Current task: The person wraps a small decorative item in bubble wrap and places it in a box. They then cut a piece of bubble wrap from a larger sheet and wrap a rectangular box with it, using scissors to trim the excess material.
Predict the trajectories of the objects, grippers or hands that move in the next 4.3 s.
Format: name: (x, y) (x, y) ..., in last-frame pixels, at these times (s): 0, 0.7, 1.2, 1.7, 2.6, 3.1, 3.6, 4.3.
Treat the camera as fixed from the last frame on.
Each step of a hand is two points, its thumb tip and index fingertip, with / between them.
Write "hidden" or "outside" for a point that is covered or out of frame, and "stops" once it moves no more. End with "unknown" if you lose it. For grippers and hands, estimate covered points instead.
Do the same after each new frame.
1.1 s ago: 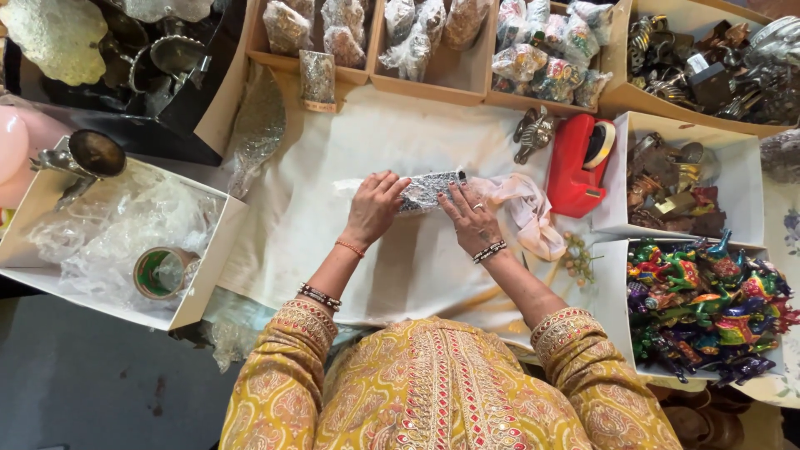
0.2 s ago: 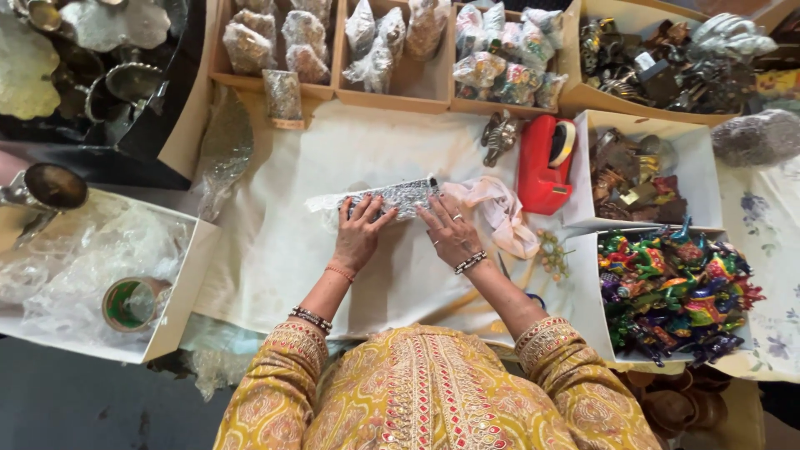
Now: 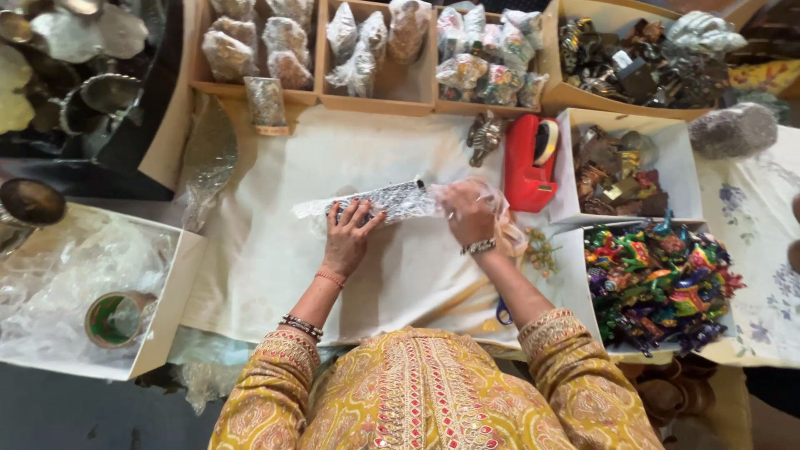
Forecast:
blue-handled scissors: (502, 304) (502, 304) (502, 304) (504, 277) (505, 280) (502, 283) (465, 278) (398, 239)
right hand: (444, 204)/(441, 191) (451, 185)/(448, 174) (433, 225)/(429, 211) (486, 292)/(494, 293) (500, 304)/(510, 292) (503, 312)/(521, 287) (457, 297)/(478, 279) (386, 256)/(419, 244)

